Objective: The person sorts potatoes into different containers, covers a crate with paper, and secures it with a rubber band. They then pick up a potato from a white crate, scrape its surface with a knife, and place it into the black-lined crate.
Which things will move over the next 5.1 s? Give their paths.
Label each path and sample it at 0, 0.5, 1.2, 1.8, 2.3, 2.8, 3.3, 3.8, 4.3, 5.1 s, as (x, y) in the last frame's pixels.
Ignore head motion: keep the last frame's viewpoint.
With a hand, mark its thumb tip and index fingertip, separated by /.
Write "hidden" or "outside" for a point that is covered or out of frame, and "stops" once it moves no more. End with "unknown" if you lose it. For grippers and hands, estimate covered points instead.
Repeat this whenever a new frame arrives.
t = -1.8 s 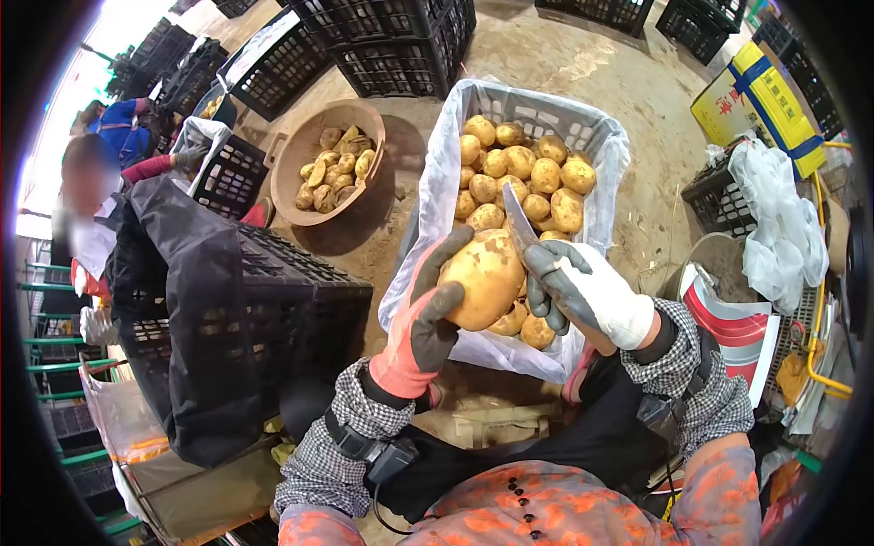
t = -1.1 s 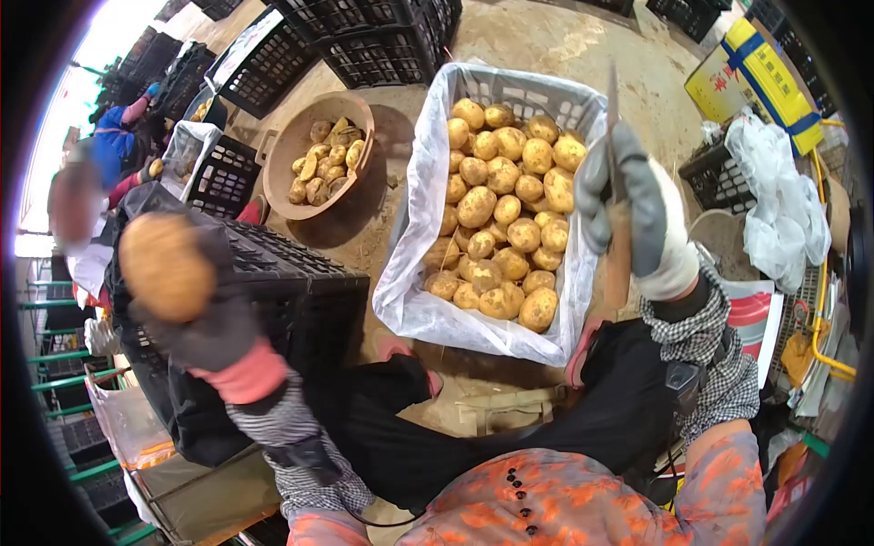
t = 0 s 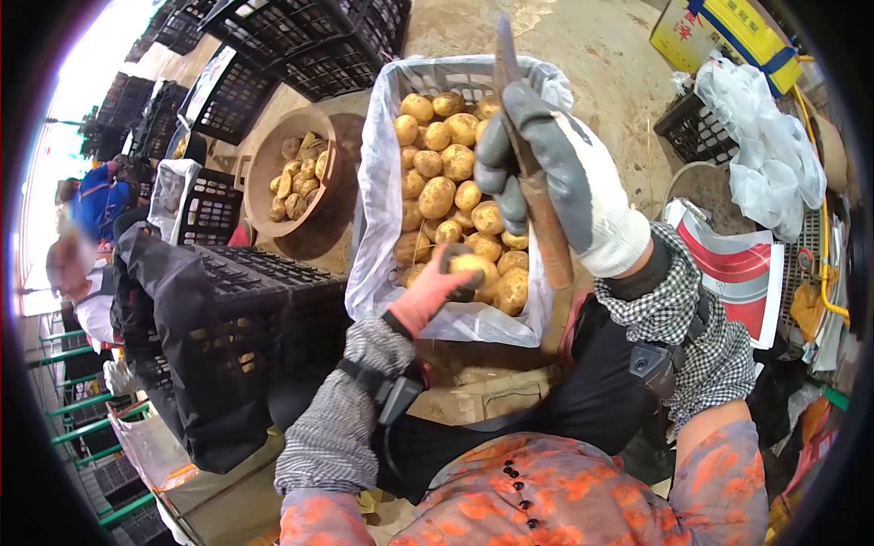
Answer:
wooden-handled knife: (527, 157) (446, 240) (435, 248) (436, 241) (447, 222) (504, 174) (531, 164) (470, 205) (423, 258) (470, 220)
yellow potato: (472, 272) (345, 250) (330, 260) (333, 256) (335, 278) (136, 312) hidden hidden hidden hidden
yellow potato: (512, 291) (512, 291) (512, 291) (512, 291) (512, 291) (512, 291) (514, 269) (402, 243) (377, 255) (396, 234)
left hand: (472, 272)/(467, 250) (419, 281)/(393, 212) (408, 281)/(387, 218) (396, 266)/(392, 222) (366, 255)/(409, 230) (123, 346)/(128, 272) (523, 310)/(514, 265) (394, 281)/(393, 193) (393, 295)/(375, 215) (402, 262)/(407, 222)
right hand: (530, 103)/(498, 161) (432, 243)/(452, 257) (421, 244)/(441, 273) (424, 257)/(438, 279) (431, 197)/(441, 243) (485, 128)/(485, 189) (518, 115)/(504, 167) (457, 188)/(470, 233) (410, 275)/(435, 262) (460, 174)/(450, 238)

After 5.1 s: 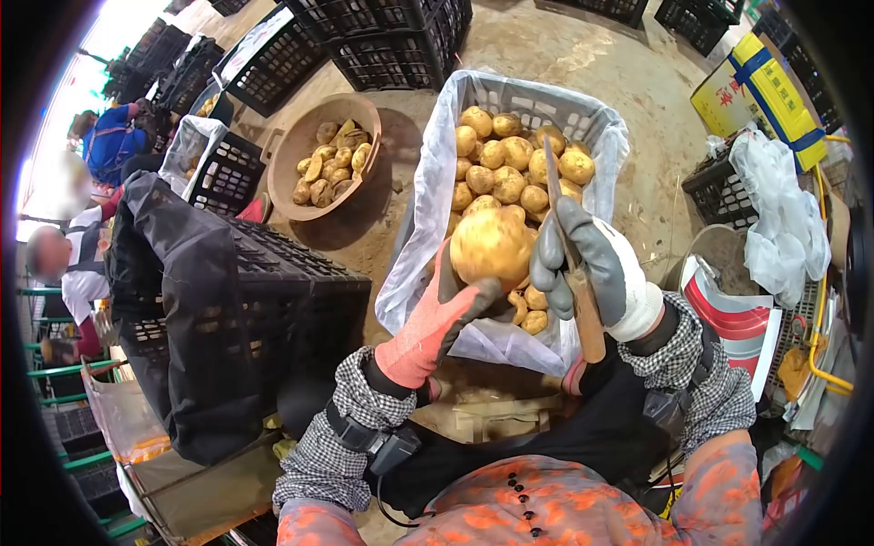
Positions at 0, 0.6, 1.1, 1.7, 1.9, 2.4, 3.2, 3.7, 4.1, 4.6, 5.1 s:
wooden-handled knife: (571, 253) (543, 257) (511, 278) (502, 277) (496, 282) (550, 250) (694, 206) (668, 206) (533, 247) (522, 249) (515, 271)
yellow potato: (490, 250) (483, 271) (467, 285) (455, 289) (453, 294) (321, 252) hidden hidden hidden hidden hidden
yellow potato: (528, 245) (528, 245) (528, 245) (528, 245) (528, 245) (528, 245) (529, 244) (523, 250) (482, 251) (468, 254) (475, 254)
left hand: (493, 280)/(485, 238) (496, 320)/(467, 231) (492, 323)/(456, 236) (478, 332)/(448, 249) (472, 333)/(445, 255) (323, 291)/(305, 222) (536, 275)/(540, 241) (495, 225)/(522, 236) (439, 246)/(478, 225) (454, 256)/(467, 225) (477, 264)/(463, 228)
right hand: (569, 207)/(547, 265) (533, 241)/(540, 288) (502, 292)/(517, 293) (492, 266)/(505, 310) (483, 285)/(505, 315) (538, 219)/(535, 269) (713, 161)/(671, 196) (678, 166)/(640, 205) (526, 248)/(521, 267) (513, 255)/(516, 269) (505, 294)/(520, 271)

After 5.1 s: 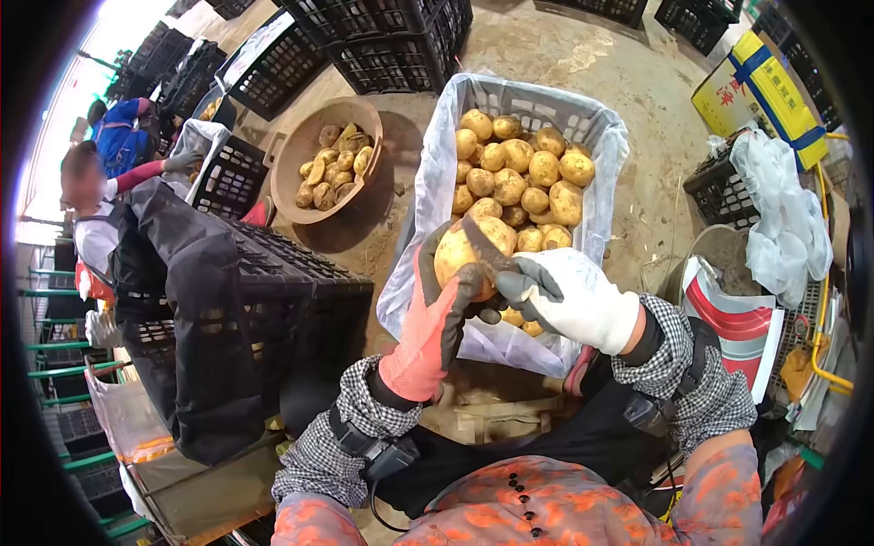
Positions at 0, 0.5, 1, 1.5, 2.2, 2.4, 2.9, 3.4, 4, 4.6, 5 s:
wooden-handled knife: (512, 273) (519, 260) (512, 272) (509, 266) (518, 246) (501, 265) (504, 283) (493, 283) (494, 280) (511, 261) (597, 226)
yellow potato: (472, 257) (466, 260) (468, 264) (464, 262) (436, 260) (452, 268) (465, 287) (450, 285) (445, 276) (449, 281) (138, 303)
left hand: (474, 266)/(461, 231) (480, 299)/(445, 226) (487, 304)/(454, 233) (482, 302)/(440, 232) (474, 303)/(431, 227) (485, 310)/(445, 229) (480, 308)/(457, 246) (465, 308)/(445, 238) (478, 311)/(442, 234) (443, 266)/(450, 235) (135, 316)/(137, 267)
right hand: (502, 296)/(518, 273) (505, 267)/(509, 281) (497, 281)/(506, 283) (493, 275)/(496, 300) (504, 271)/(513, 251) (506, 283)/(504, 255) (514, 306)/(506, 272) (486, 293)/(497, 287) (491, 299)/(494, 279) (508, 258)/(504, 284) (597, 175)/(574, 219)

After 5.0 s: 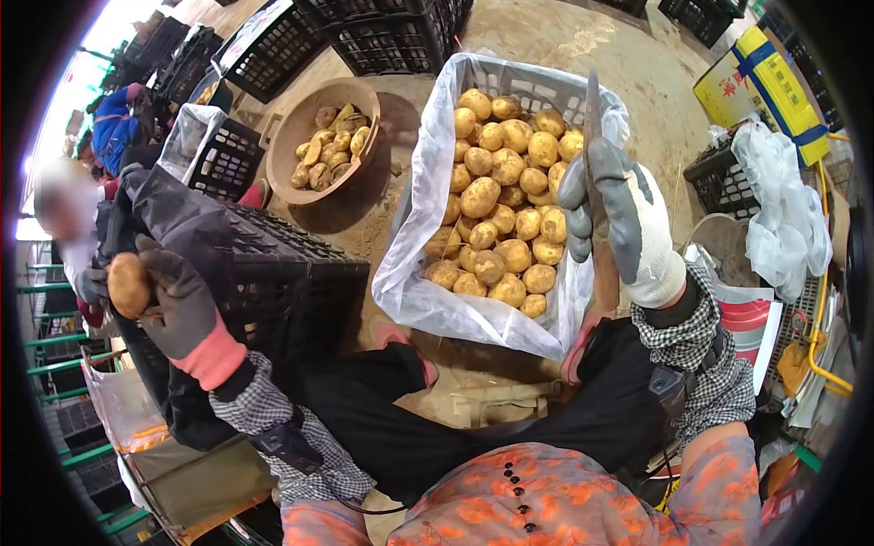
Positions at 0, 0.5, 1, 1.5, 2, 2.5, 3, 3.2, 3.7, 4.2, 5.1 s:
wooden-handled knife: (599, 198) (677, 172) (687, 179) (519, 240) (504, 252) (503, 250) (488, 262) (509, 238) (494, 277) (505, 255) (491, 263)
yellow potato: (554, 225) (554, 222) (526, 213) (465, 240) (459, 246) (462, 248) (460, 252) (456, 242) (463, 262) (459, 262) (448, 255)
left hand: (127, 299)/(130, 249) (562, 241)/(542, 207) (533, 238)/(520, 185) (488, 274)/(467, 196) (481, 277)/(460, 201) (483, 279)/(463, 205) (470, 275)/(453, 199) (470, 270)/(446, 197) (484, 299)/(459, 215) (446, 240)/(450, 224) (478, 290)/(446, 215)
right hand: (600, 146)/(576, 191) (687, 132)/(653, 153) (706, 117)/(671, 133) (514, 250)/(516, 243) (493, 264)/(511, 253) (495, 271)/(507, 272) (478, 265)/(493, 273) (496, 231)/(499, 268) (490, 291)/(507, 279) (488, 247)/(491, 282) (491, 240)/(494, 276)

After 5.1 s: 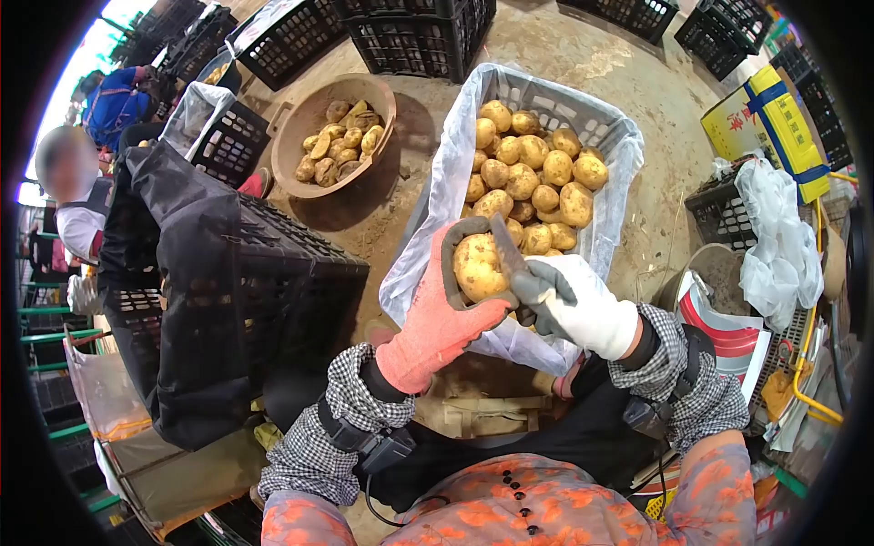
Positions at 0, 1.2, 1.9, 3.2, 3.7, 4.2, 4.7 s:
wooden-handled knife: (523, 280) (673, 188) (682, 195) (560, 239) (532, 259) (646, 207) (681, 198)
yellow potato: hidden (505, 257) (522, 237) (504, 247) (496, 254) (133, 243) hidden
left hand: (508, 306)/(479, 227) (527, 282)/(529, 251) (516, 213)/(522, 212) (464, 235)/(489, 198) (498, 279)/(481, 212) (124, 275)/(148, 195) (522, 310)/(524, 291)
right hand: (529, 257)/(521, 292) (696, 154)/(668, 143) (689, 176)/(660, 169) (562, 236)/(553, 272) (538, 251)/(532, 282) (658, 171)/(623, 211) (690, 171)/(657, 190)

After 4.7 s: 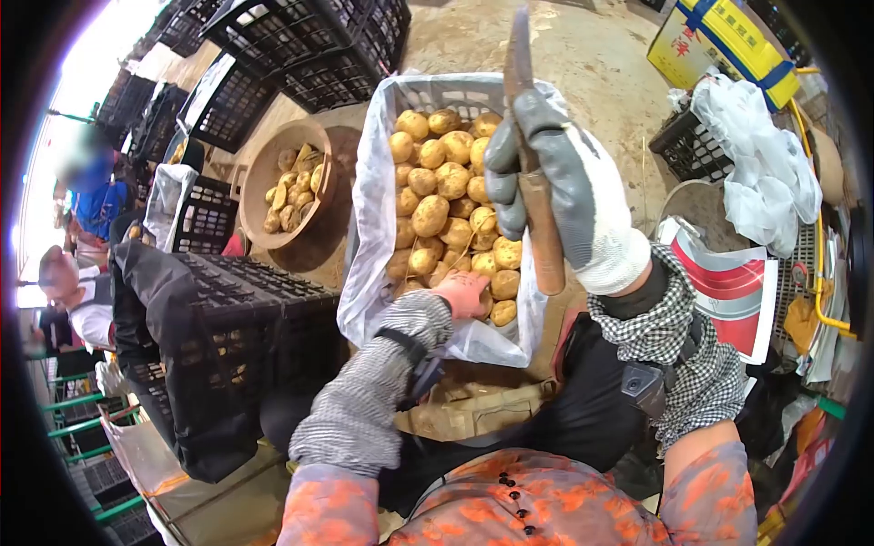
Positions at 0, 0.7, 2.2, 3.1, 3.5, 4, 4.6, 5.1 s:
wooden-handled knife: (530, 157) (463, 206) (416, 282) (508, 157) (535, 149) (451, 218) (416, 237) (448, 238)
yellow potato: (472, 299) (385, 242) (366, 274) hidden hidden hidden hidden hidden
yellow potato: hidden hidden hidden hidden (508, 264) (360, 234) (365, 250) (395, 257)
left hand: (485, 306)/(486, 285) (375, 274)/(369, 208) (315, 272)/(370, 242) (501, 297)/(490, 263) (525, 278)/(514, 239) (320, 271)/(376, 217) (330, 262)/(373, 234) (401, 305)/(339, 232)
right hand: (528, 122)/(495, 160) (456, 188)/(453, 235) (416, 303)/(426, 282) (508, 136)/(489, 187) (551, 91)/(522, 163) (435, 201)/(444, 247) (411, 250)/(426, 266) (417, 222)/(417, 213)

